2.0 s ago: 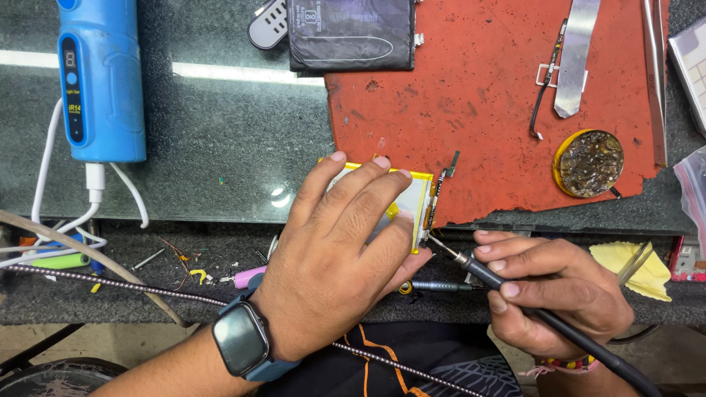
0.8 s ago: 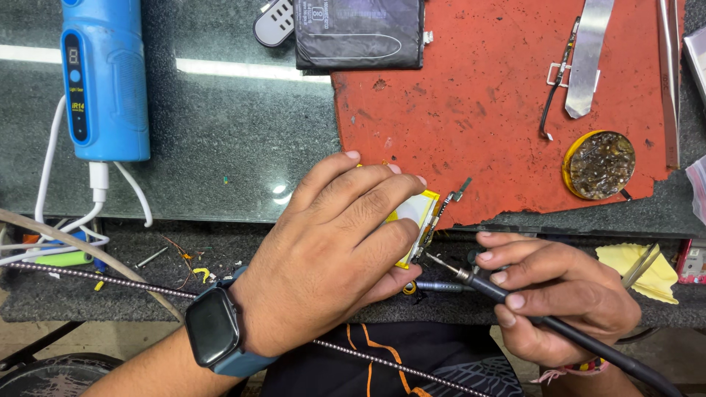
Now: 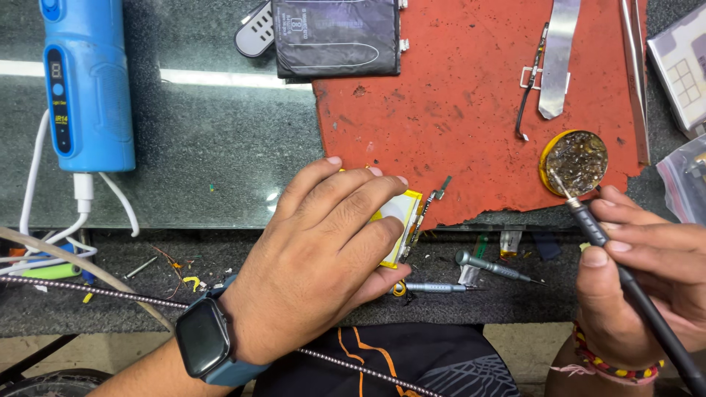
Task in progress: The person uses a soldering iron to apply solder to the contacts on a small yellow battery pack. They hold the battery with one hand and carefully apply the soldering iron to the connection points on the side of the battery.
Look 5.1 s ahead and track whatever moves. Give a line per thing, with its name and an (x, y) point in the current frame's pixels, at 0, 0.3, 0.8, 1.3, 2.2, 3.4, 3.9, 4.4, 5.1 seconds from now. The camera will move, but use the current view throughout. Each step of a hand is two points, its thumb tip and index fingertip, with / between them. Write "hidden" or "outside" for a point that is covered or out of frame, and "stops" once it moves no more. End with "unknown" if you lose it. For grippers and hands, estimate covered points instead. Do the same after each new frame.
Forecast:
black soldering iron: (625, 280) (623, 273) (515, 316) (510, 313) (510, 312) (515, 308) (638, 278) (642, 272) (536, 294)
yellow-edged white battery pack with circuit strip: (362, 215) (363, 216) (363, 218) (361, 218) (362, 217) (363, 217) (374, 214) (371, 209) (375, 201)
left hand: (401, 280)/(394, 231) (401, 281)/(395, 231) (399, 279)/(398, 227) (399, 279)/(398, 224) (400, 278)/(398, 226) (403, 278)/(405, 210) (422, 279)/(415, 188) (420, 269)/(438, 179) (416, 258)/(439, 169)
right hand: (595, 248)/(617, 255) (594, 245)/(614, 252) (481, 306)/(500, 300) (477, 304)/(495, 297) (477, 306)/(495, 298) (485, 300)/(504, 292) (609, 250)/(633, 250) (601, 238)/(629, 240) (507, 287)/(528, 278)

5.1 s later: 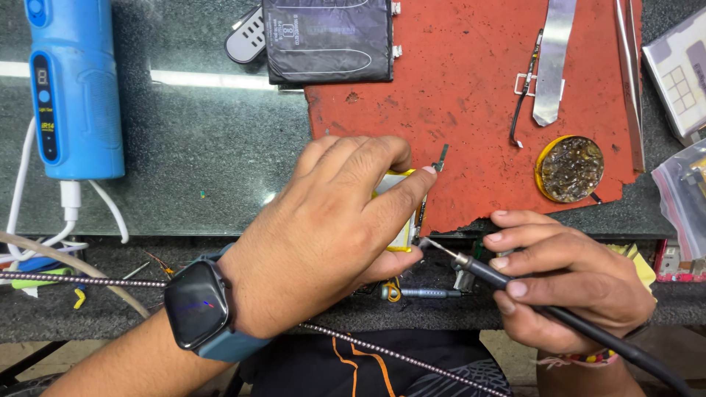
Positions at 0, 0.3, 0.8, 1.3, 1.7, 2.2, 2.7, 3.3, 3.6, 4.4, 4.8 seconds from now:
black soldering iron: (527, 299) (519, 297) (518, 301) (534, 300) (547, 292) (557, 285) (639, 276) (539, 310) (521, 303) (510, 300) (507, 300)
yellow-edged white battery pack with circuit strip: (366, 208) (365, 207) (364, 208) (367, 205) (374, 205) (361, 211) (365, 213) (355, 200) stops
left hand: (407, 264)/(429, 176) (403, 262)/(427, 176) (408, 260)/(428, 176) (417, 265)/(429, 167) (428, 264)/(427, 160) (401, 280)/(427, 182) (384, 268)/(413, 197) (357, 249)/(416, 205) (360, 253)/(415, 213) (374, 280)/(391, 231) (383, 278)/(386, 203)
right hand: (499, 292)/(518, 283) (483, 284)/(504, 279) (482, 287)/(499, 280) (506, 288)/(527, 281) (522, 277)/(541, 267) (534, 261)/(553, 256) (601, 241)/(629, 251) (522, 304)/(540, 293) (482, 287)/(501, 283) (473, 285)/(494, 278) (472, 282)/(492, 276)

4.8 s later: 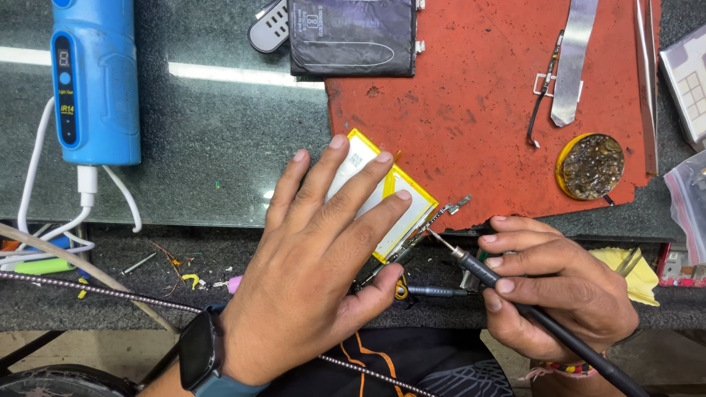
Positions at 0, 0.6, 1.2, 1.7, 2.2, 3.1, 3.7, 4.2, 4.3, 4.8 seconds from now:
black soldering iron: (521, 302) (516, 310) (514, 317) stops
yellow-edged white battery pack with circuit strip: (368, 195) (374, 196) (389, 198) stops
left hand: (396, 276)/(404, 200) (390, 273)/(406, 194) (388, 274)/(426, 198) unknown
right hand: (485, 283)/(506, 278) (486, 292)/(509, 283) (490, 304)/(510, 298) (487, 301)/(505, 296) (483, 303)/(500, 299) stops

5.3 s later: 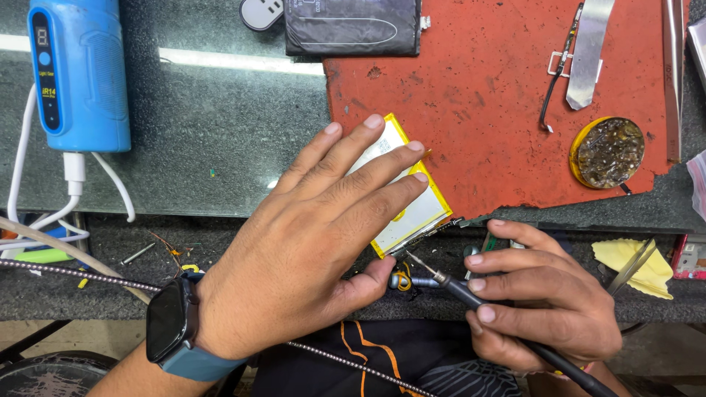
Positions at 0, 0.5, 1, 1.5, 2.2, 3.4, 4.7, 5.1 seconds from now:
black soldering iron: (505, 325) (502, 321) (505, 311) (506, 309) (516, 314) (528, 304) stops
right hand: (468, 314)/(486, 308) (464, 314)/(479, 306) (473, 317)/(483, 300) (476, 319)/(485, 300) (488, 311)/(504, 299) (497, 292)/(519, 285) stops

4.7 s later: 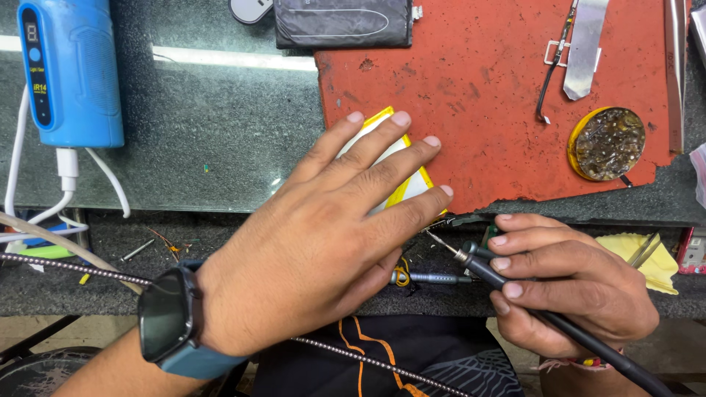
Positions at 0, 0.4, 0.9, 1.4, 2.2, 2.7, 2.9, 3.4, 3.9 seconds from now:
black soldering iron: (525, 300) (526, 302) (527, 303) (516, 317) (500, 301) (500, 299) (502, 298) (508, 289) (507, 288)
left hand: (392, 257)/(447, 194) (396, 254)/(447, 188) (395, 248)/(448, 181) (389, 264)/(452, 187) (366, 254)/(446, 192) (370, 243)/(444, 189) stops
right hand: (493, 288)/(516, 282) (493, 291)/(514, 283) (497, 293)/(518, 285) (484, 308)/(508, 298) (466, 297)/(481, 291) (464, 296)/(480, 291) (466, 296)/(481, 290) (471, 291)/(482, 279) (472, 292)/(482, 281)

